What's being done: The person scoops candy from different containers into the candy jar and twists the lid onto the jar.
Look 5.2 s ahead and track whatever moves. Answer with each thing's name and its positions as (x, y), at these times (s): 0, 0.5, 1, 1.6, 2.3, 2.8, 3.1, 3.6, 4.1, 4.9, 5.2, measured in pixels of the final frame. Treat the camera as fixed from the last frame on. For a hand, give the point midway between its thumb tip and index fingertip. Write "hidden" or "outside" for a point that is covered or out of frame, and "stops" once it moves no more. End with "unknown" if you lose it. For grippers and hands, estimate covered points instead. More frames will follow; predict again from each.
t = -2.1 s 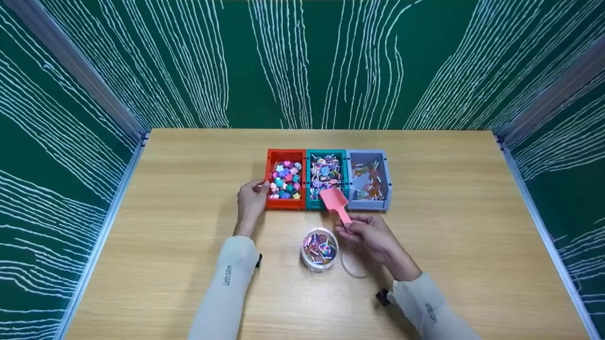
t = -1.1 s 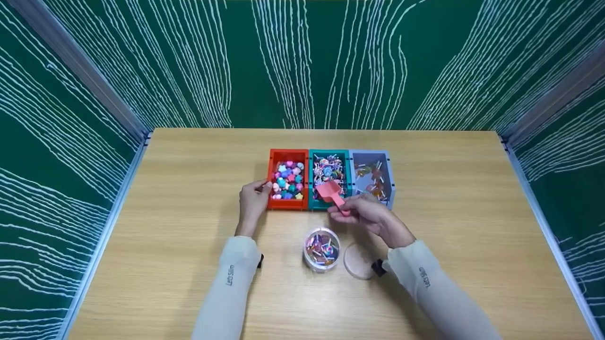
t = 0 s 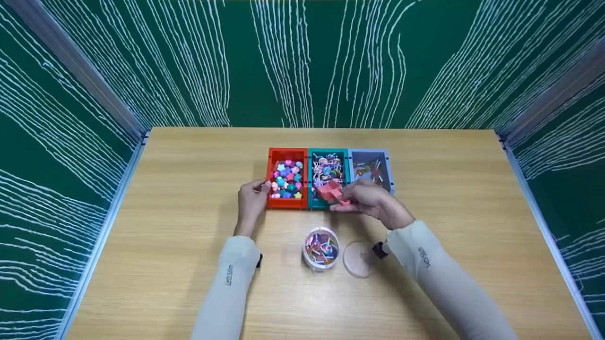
pink plastic scoop: (332, 194) (329, 191) (327, 185) (331, 187) (337, 190) (342, 200) (345, 208) (346, 221) (350, 231) (350, 246) (349, 251)
scoopful of swirl lollipops: hidden hidden hidden (327, 178) (332, 176) (334, 186) (336, 193) (336, 206) (338, 216) (336, 231) (334, 237)
left hand: (281, 179) (281, 180) (281, 179) (280, 179) (280, 179) (281, 180) (279, 182) (283, 195) (313, 224) (335, 245) (335, 245)
right hand: (351, 193) (345, 193) (344, 194) (348, 197) (354, 200) (362, 211) (366, 220) (371, 236) (375, 247) (379, 260) (380, 264)

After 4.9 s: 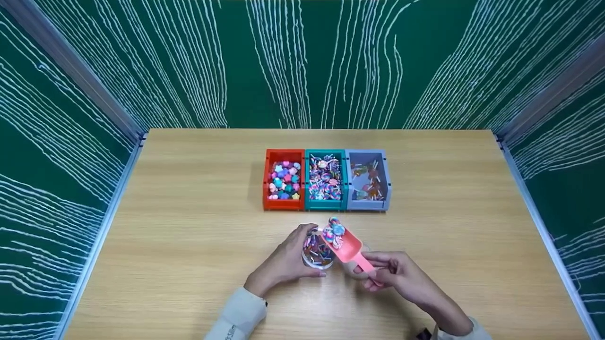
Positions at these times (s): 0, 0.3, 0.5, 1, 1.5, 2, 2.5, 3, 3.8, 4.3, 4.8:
pink plastic scoop: (348, 247) (347, 252) (345, 255) (344, 258) (341, 258) (342, 255) (343, 252) (347, 228) (339, 201) (338, 198) (335, 194)
scoopful of swirl lollipops: (334, 232) (332, 238) (331, 242) (330, 246) (326, 250) (327, 249) hidden hidden hidden hidden hidden
left hand: (333, 246) (333, 246) (333, 247) (333, 247) (333, 246) (332, 247) (333, 247) (333, 246) (278, 180) (281, 184) (282, 185)
right hand: (376, 261) (377, 265) (378, 267) (375, 270) (374, 269) (373, 263) (375, 260) (376, 246) (362, 214) (361, 209) (357, 204)

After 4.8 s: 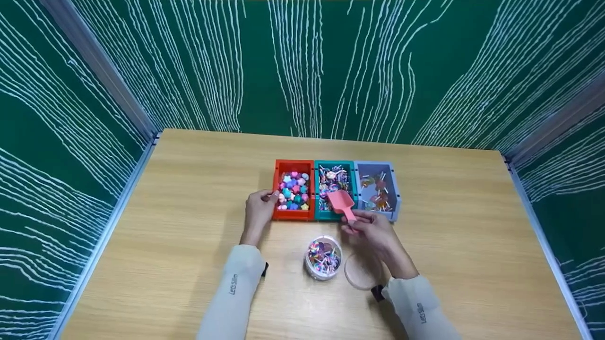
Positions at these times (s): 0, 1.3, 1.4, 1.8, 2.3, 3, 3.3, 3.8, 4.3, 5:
pink plastic scoop: (342, 203) (334, 191) stops
right hand: (363, 214) (352, 202) (351, 201) (351, 203) stops

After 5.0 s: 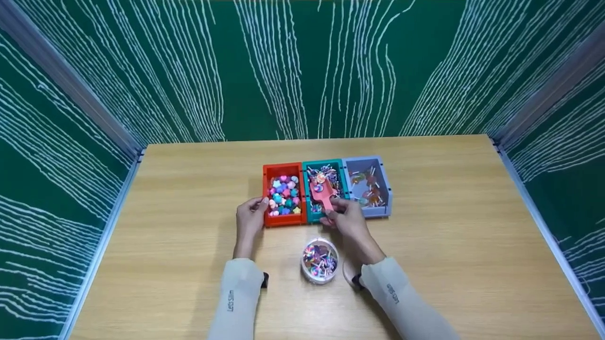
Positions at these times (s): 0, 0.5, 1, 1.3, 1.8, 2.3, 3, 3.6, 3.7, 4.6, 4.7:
pink plastic scoop: (322, 192) (322, 192) (331, 195) (340, 205) (351, 230) (347, 260) (345, 265) (349, 266) (350, 265) (355, 231) (352, 230)
scoopful of swirl lollipops: (320, 181) (319, 182) (324, 184) (331, 194) (340, 217) (333, 245) (334, 258) (322, 257) hidden hidden hidden
left hand: (278, 196) (278, 197) (278, 197) (278, 196) (285, 203) (335, 254) (334, 257) (335, 256) (335, 256) (277, 200) (277, 197)
right hand: (342, 205) (342, 203) (351, 209) (362, 220) (378, 248) (378, 277) (377, 272) (382, 269) (383, 268) (384, 248) (381, 247)

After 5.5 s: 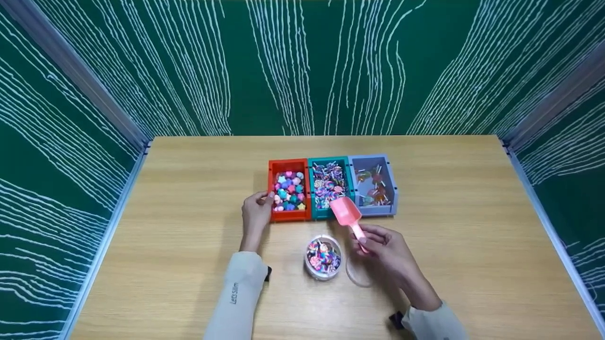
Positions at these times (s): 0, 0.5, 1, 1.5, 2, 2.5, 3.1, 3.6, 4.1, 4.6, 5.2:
pink plastic scoop: (347, 214) (342, 208) (337, 204) (334, 202) (328, 196) (328, 196) (327, 191) stops
right hand: (373, 230) (365, 217) (359, 211) (355, 203) (348, 199) (345, 200) (341, 199) (344, 198) (347, 199) stops

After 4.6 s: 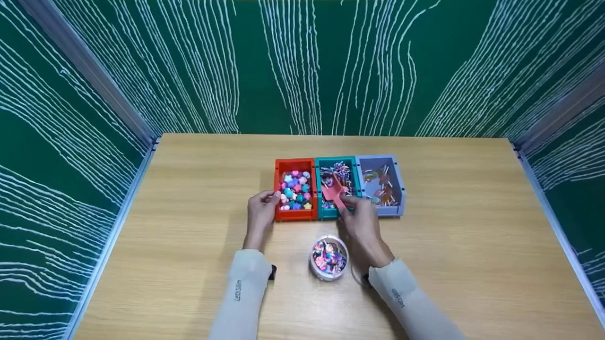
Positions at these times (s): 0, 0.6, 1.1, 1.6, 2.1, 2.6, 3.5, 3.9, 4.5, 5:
pink plastic scoop: (334, 192) (336, 189) (335, 185) (335, 185) (336, 183) (338, 181) (356, 198) (361, 212) (359, 234) (352, 256)
scoopful of swirl lollipops: hidden (328, 177) (328, 173) (328, 174) (329, 173) (331, 172) (344, 187) (347, 199) (344, 224) (335, 244)
left hand: (291, 191) (290, 191) (291, 191) (291, 191) (291, 192) (291, 191) (291, 191) (287, 195) (335, 245) (343, 255)
right hand: (355, 201) (357, 199) (357, 196) (357, 197) (355, 195) (358, 195) (382, 214) (388, 229) (390, 252) (387, 270)

